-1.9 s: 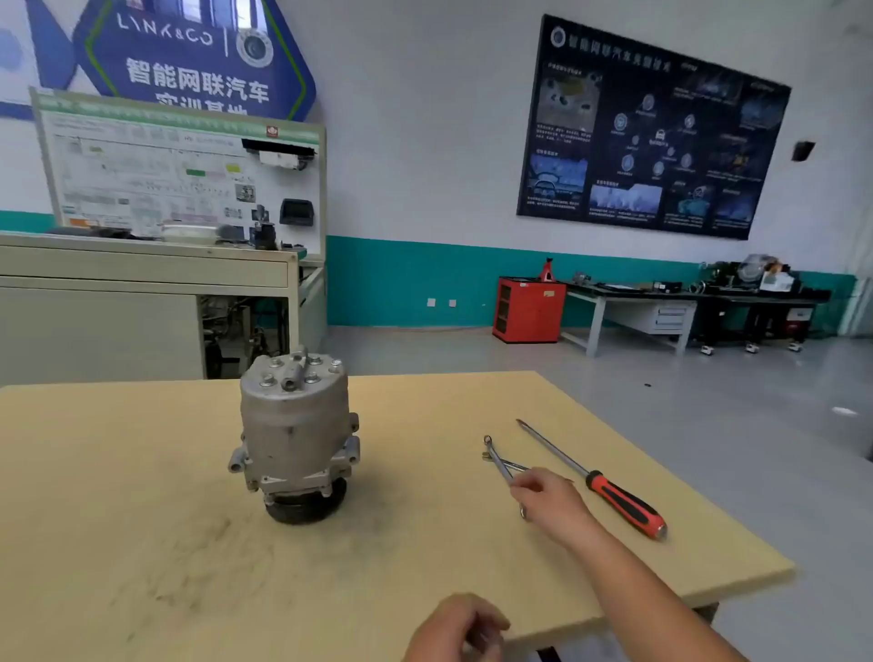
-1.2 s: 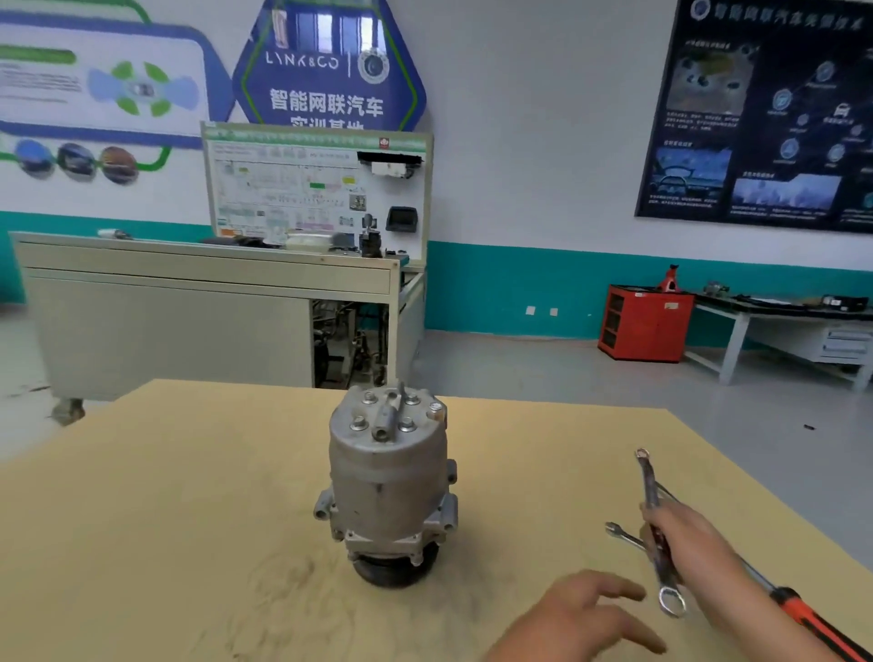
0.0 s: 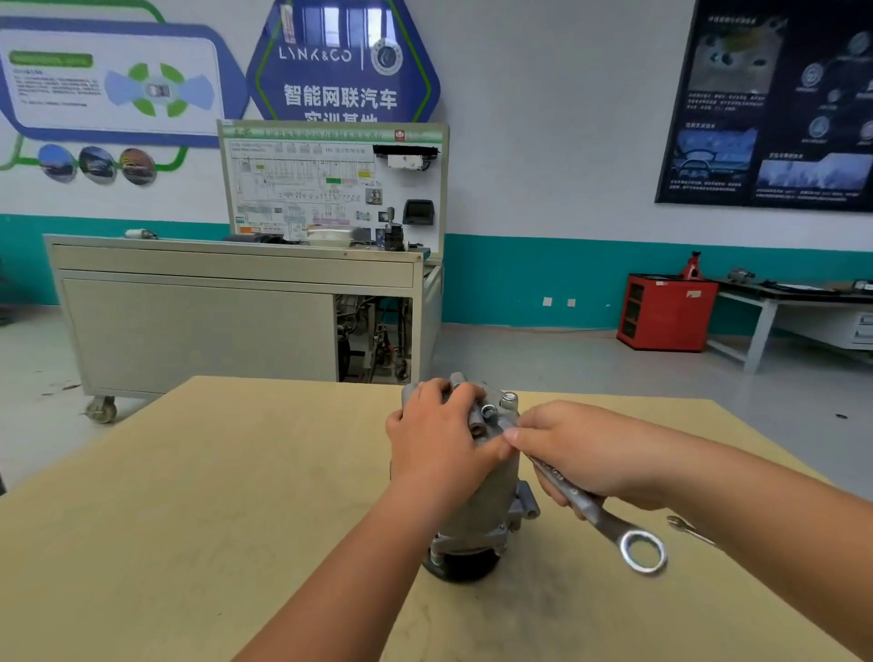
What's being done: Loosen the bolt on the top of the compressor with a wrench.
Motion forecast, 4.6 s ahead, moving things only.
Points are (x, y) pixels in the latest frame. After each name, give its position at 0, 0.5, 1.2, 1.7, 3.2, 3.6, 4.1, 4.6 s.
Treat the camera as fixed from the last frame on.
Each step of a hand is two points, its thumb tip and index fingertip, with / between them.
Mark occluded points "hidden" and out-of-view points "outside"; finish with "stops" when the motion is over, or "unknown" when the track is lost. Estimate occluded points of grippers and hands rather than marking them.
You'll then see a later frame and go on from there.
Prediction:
silver offset ring wrench: (562, 483) (607, 456) (618, 433) (572, 387) (565, 377) (548, 471) (588, 467) (547, 496)
left hand: (504, 431)/(481, 390) (513, 429)/(481, 401) (513, 421)/(484, 405) (514, 432)/(487, 403) (516, 434)/(457, 377) (512, 430)/(456, 375) (521, 435)/(458, 402) (507, 450)/(461, 387)
right hand: (503, 426)/(502, 457) (522, 410)/(525, 458) (529, 410)/(530, 417) (541, 378)/(553, 406) (529, 379)/(550, 400) (497, 414)/(489, 439) (507, 416)/(523, 448) (504, 417)/(502, 444)

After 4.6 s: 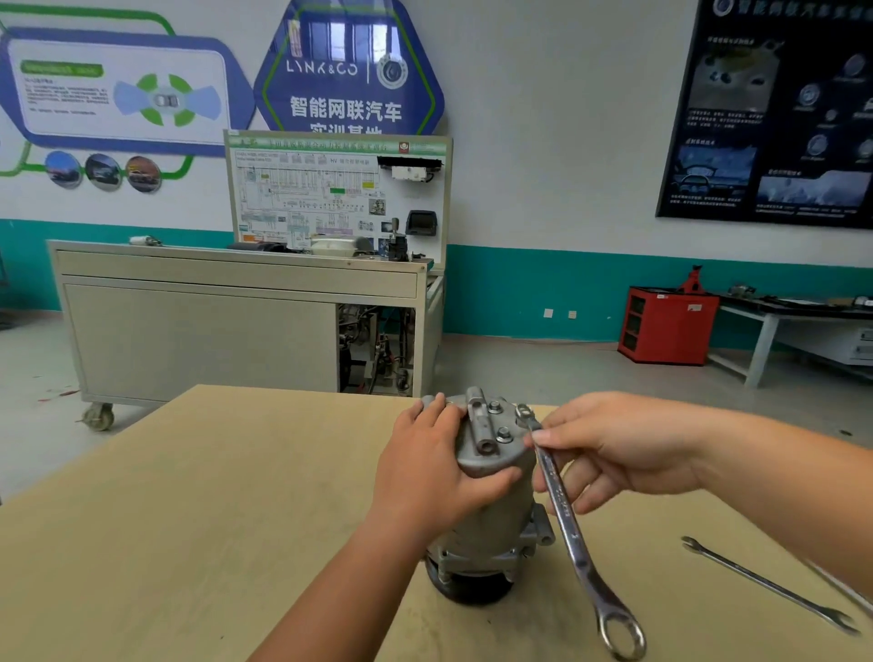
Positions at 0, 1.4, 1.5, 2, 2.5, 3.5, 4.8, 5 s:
silver offset ring wrench: (567, 519) (584, 507) (619, 490) (601, 426) (571, 519) (622, 450) (610, 494) (578, 508)
left hand: (523, 468)/(474, 402) (513, 468)/(466, 425) stops
right hand: (522, 435)/(520, 463) (515, 433)/(517, 465) (525, 431)/(537, 465) (550, 418)/(559, 440) (524, 428)/(527, 456) (544, 398)/(550, 424) (539, 425)/(549, 468) (527, 430)/(520, 464)

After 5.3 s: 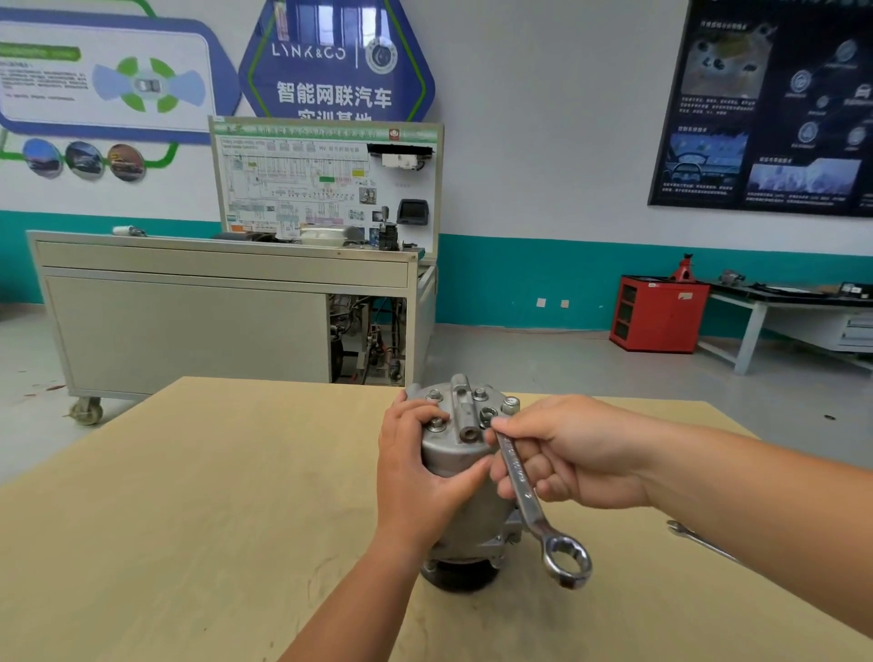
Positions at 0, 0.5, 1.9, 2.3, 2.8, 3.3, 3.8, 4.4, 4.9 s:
silver offset ring wrench: (521, 485) (614, 455) (564, 369) (555, 495) (593, 482) (604, 373) (555, 484) (552, 382) (544, 480)
right hand: (485, 421)/(484, 445) (510, 415)/(536, 456) (523, 379)/(548, 389) (512, 420)/(517, 451) (505, 424)/(531, 453) (549, 333)/(557, 347) (493, 413)/(499, 446) (526, 388)/(528, 400) (496, 411)/(488, 439)

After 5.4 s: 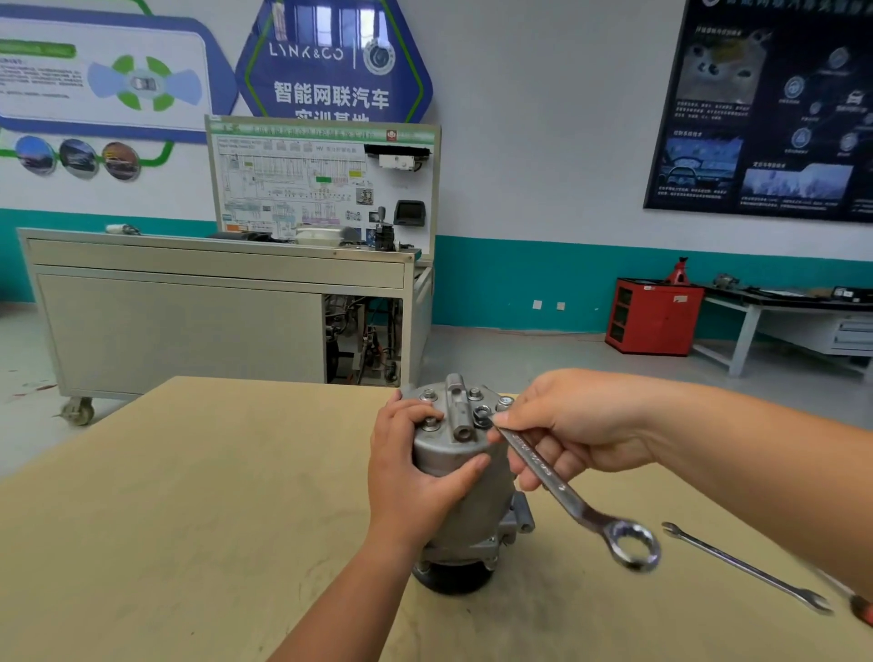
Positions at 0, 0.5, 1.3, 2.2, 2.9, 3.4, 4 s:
silver offset ring wrench: (548, 478) (541, 374) (556, 477) (575, 406) (529, 482) (555, 482) (608, 437)
left hand: (484, 458)/(443, 415) (486, 462)/(446, 416) (482, 457)/(446, 417) (481, 435)/(445, 426) stops
right hand: (489, 414)/(487, 446) (506, 390)/(508, 395) (517, 401)/(524, 429) (521, 400)/(549, 427) (490, 423)/(495, 464) (489, 415)/(507, 462) (510, 408)/(561, 433)

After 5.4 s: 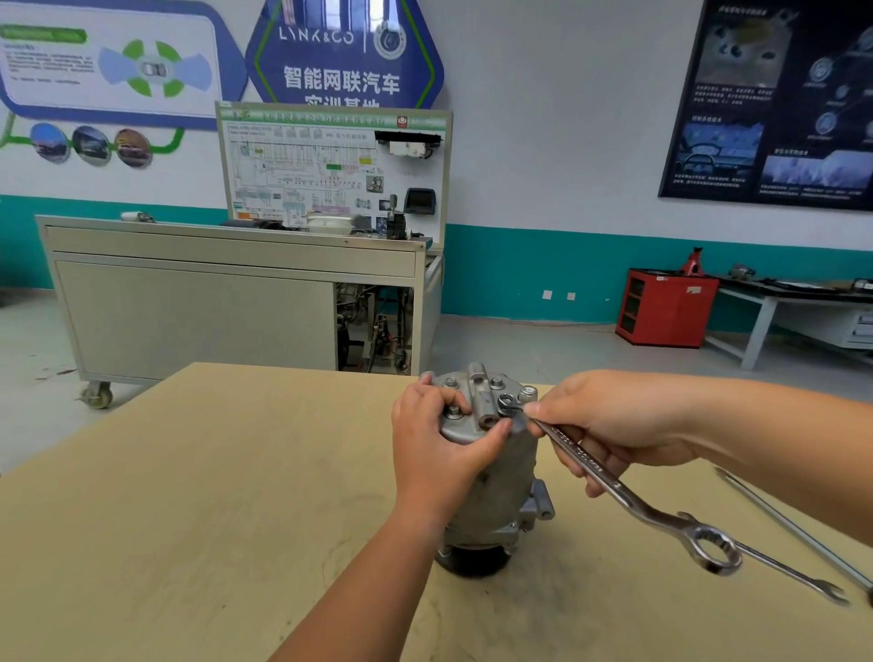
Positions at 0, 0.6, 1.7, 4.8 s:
silver offset ring wrench: (603, 476) (603, 389) (450, 341) (610, 384)
left hand: (502, 424)/(468, 413) (507, 417)/(512, 382) (508, 429)/(475, 386) (505, 430)/(477, 387)
right hand: (518, 403)/(531, 438) (537, 389)/(596, 405) (398, 297)/(430, 328) (708, 366)/(651, 375)

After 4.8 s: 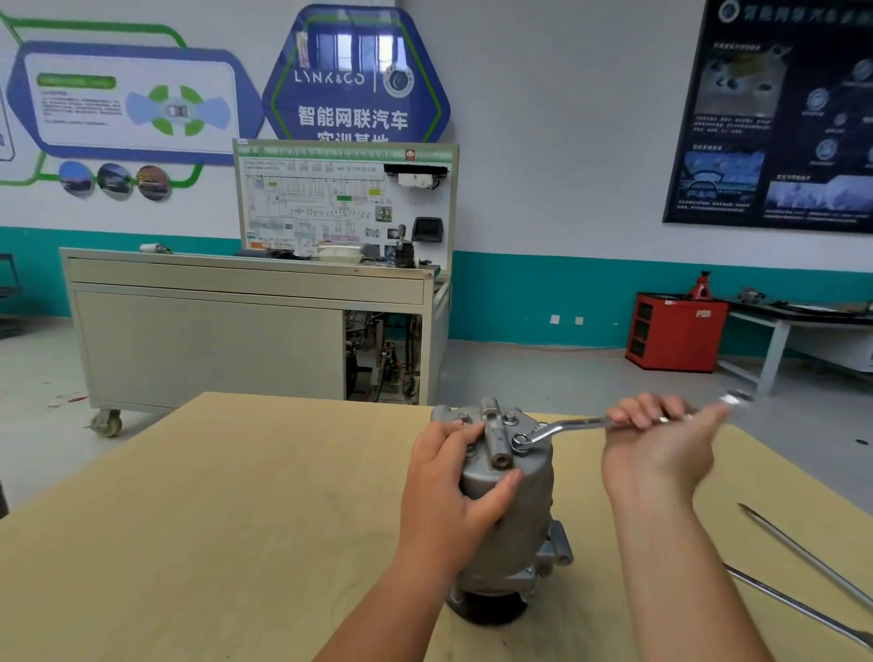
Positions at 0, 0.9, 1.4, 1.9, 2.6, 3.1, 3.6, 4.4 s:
silver offset ring wrench: (628, 420) (483, 376) (691, 401) (659, 436) (646, 503) (576, 394) (624, 535) (589, 402)
left hand: (521, 470)/(491, 424) (521, 473)/(490, 421) (523, 472)/(494, 416) (528, 442)/(532, 412) (532, 451)/(528, 420) (525, 458)/(504, 420) (526, 459)/(501, 421) (522, 457)/(519, 438)
right hand: (728, 403)/(670, 413) (448, 335)/(440, 344) (775, 363)/(746, 394) (713, 419)/(691, 430) (552, 444)/(538, 448) (546, 415)/(539, 420) (530, 444)/(538, 476) (566, 406)/(550, 414)

